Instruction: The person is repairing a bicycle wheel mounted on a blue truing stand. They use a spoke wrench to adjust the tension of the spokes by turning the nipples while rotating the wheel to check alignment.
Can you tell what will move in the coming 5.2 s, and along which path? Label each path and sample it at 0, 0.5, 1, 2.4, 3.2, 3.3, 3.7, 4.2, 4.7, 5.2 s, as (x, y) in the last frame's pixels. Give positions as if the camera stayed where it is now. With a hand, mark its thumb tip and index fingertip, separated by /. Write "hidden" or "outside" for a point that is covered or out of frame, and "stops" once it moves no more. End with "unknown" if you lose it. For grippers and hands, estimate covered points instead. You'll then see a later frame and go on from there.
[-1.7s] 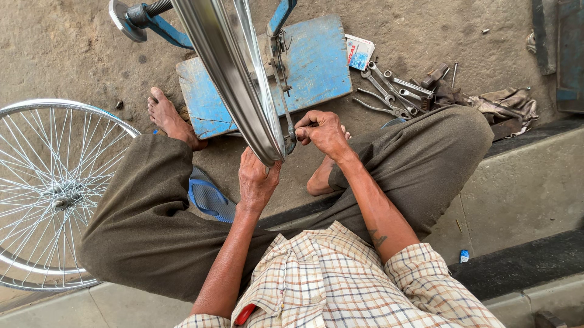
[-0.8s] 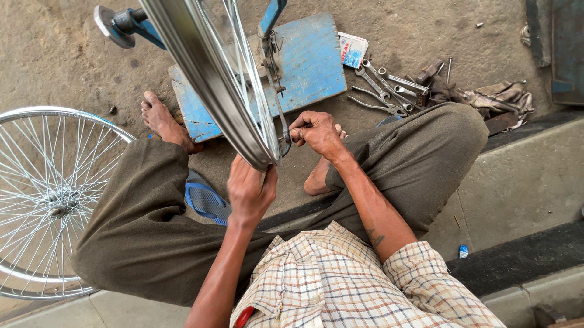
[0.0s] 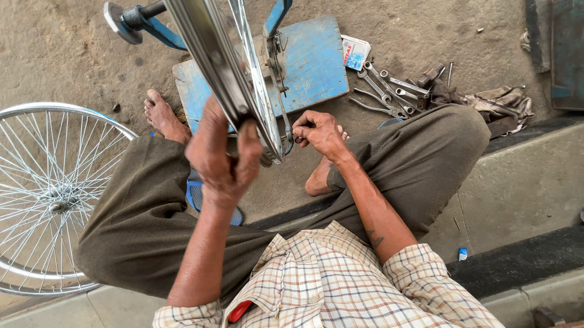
left hand: (250, 114)/(246, 95) (273, 166)/(273, 140) (255, 162)/(252, 146) (250, 163)/(242, 135) (279, 165)/(270, 156) (278, 164)/(270, 156) (277, 163)/(270, 154) (276, 160)/(272, 155) (267, 168)/(261, 158) (275, 161)/(249, 144)

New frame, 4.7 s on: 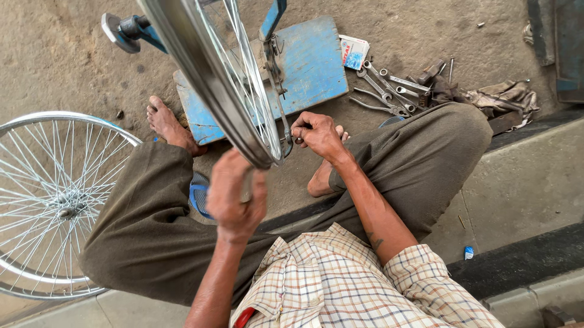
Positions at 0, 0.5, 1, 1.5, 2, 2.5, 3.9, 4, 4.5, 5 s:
left hand: (265, 170)/(259, 160) (272, 163)/(245, 146) (245, 137)/(239, 119) (274, 171)/(259, 157) (277, 171)/(264, 158) (274, 163)/(270, 152) (255, 146)/(246, 136) (250, 144)/(241, 132) (272, 168)/(267, 159) (274, 169)/(270, 162)

